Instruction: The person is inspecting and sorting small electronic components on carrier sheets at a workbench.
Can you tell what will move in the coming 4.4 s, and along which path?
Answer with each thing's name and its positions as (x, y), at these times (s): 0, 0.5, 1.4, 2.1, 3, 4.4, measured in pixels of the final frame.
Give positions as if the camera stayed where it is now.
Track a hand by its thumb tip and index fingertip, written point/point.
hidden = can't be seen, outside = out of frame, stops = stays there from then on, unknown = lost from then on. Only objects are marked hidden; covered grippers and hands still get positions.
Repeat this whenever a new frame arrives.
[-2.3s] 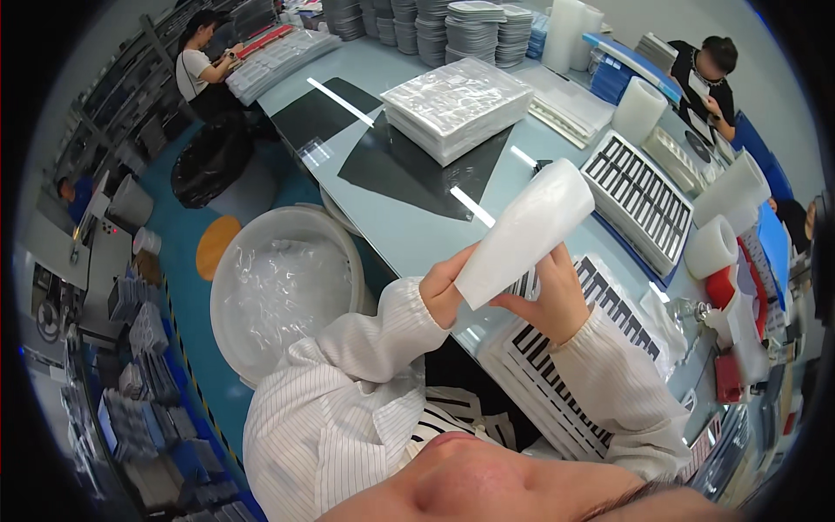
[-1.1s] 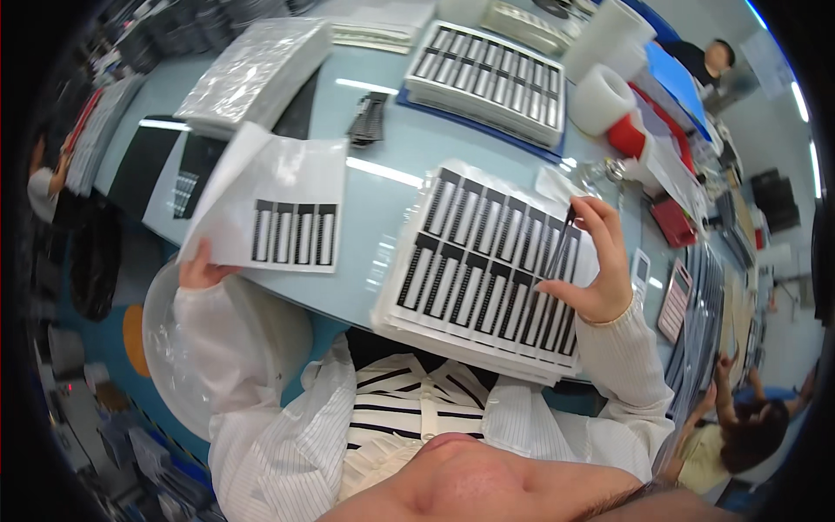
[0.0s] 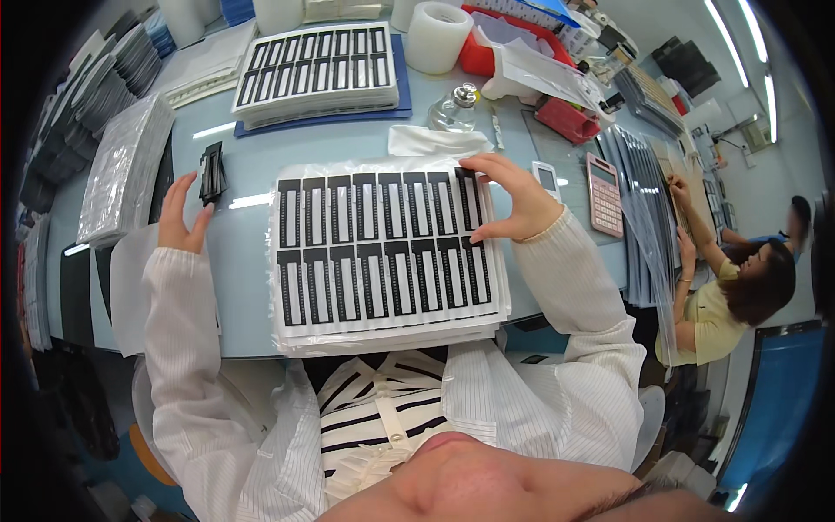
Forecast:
black rectangular frame component: (468, 200) (467, 204) (466, 204) (463, 205) (457, 206) (374, 44)
white carrier sheet full of black components: (385, 247) (385, 247) (385, 247) (385, 247) (372, 254) (315, 66)
left hand: (203, 211)/(190, 177) (213, 213)/(201, 180) (217, 207)/(205, 180) (211, 214)/(199, 184) (274, 247)/(273, 248) (255, 61)/(256, 67)
right hand: (479, 237)/(466, 163) (477, 242)/(464, 169) (476, 241)/(468, 159) (468, 233)/(466, 176) (456, 235)/(454, 176) (492, 186)/(504, 172)

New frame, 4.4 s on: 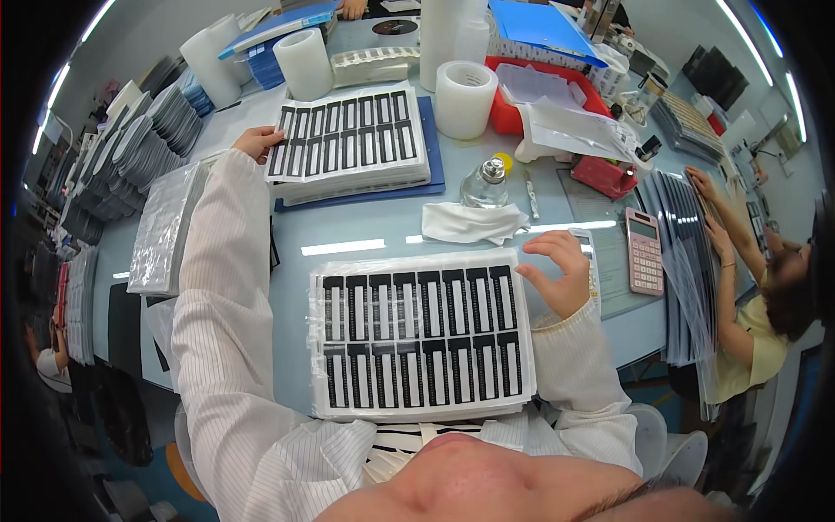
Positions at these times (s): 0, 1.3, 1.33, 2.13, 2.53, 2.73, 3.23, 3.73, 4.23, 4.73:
clear plastic film: (417, 339) (415, 335) (414, 335) (409, 334) (406, 339) (403, 338) (402, 341) (410, 334) (411, 332) (655, 365)
left hand: (284, 131)/(286, 137) (329, 280)/(331, 247) (333, 296)/(333, 257) (338, 307)/(326, 256) (340, 310)/(330, 269) (331, 289)/(323, 266) (330, 261)/(326, 269) (330, 279)/(316, 261) (335, 332)/(351, 293) (336, 334)/(342, 288)
right hand: (520, 268)/(533, 252) (529, 270)/(534, 252) (522, 280)/(526, 258) (347, 267)/(339, 254) (346, 271)/(337, 259) (343, 275)/(335, 270) (344, 293)/(346, 293) (407, 339)/(404, 338) (431, 350)/(420, 343) (731, 386)/(724, 387)

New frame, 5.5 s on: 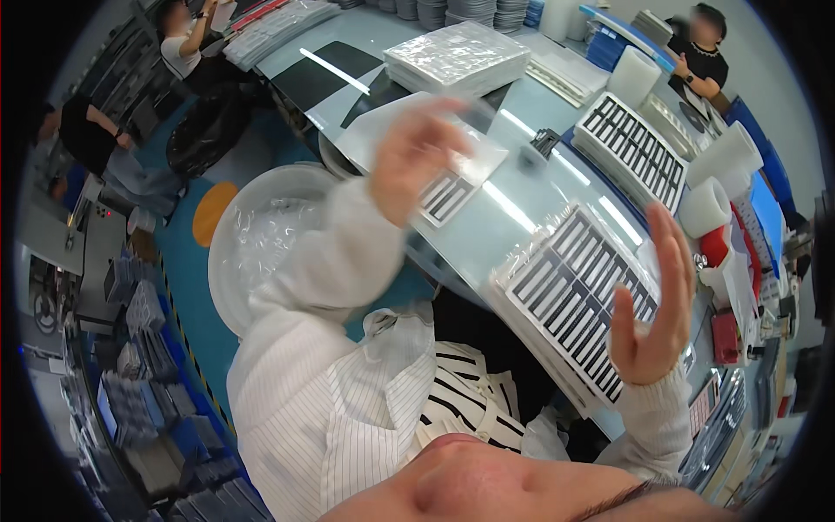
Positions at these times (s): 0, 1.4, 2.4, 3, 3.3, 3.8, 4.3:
white carrier sheet full of black components: (583, 298) (582, 313) (582, 313) (580, 313) (601, 298) (608, 293) (609, 294)
left hand: (436, 149)/(445, 111) (571, 217)/(554, 212) (556, 234)/(538, 232) (549, 243)/(533, 238) (564, 222)/(548, 219) (568, 217)/(557, 216) (567, 219)/(556, 218)
right hand: (633, 276)/(654, 226) (661, 324)/(668, 313) (669, 325)/(674, 321) (651, 360)/(649, 354) (672, 348)/(668, 350) (685, 354)/(680, 353) (684, 353)/(680, 354)

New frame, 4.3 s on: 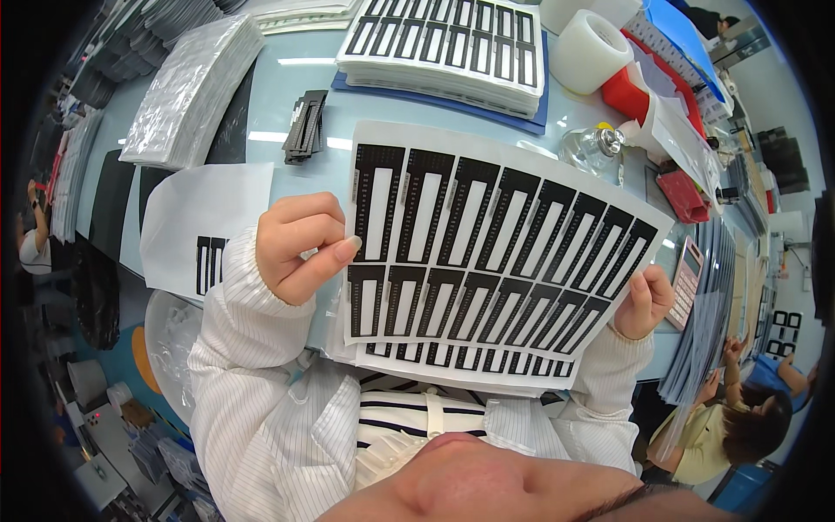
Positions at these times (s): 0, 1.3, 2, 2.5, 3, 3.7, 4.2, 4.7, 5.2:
white carrier sheet full of black components: (491, 258) (484, 265) (482, 267) (482, 266) (481, 267) (486, 268) (476, 270) (486, 269) (496, 271)
left hand: (349, 246)/(337, 252) (339, 254)/(331, 257) (336, 254)/(326, 258) (333, 253)/(318, 257) (328, 255)/(315, 259) (328, 255)/(312, 259) (327, 252)/(313, 255) (325, 251)/(312, 256) (316, 250)/(304, 255)

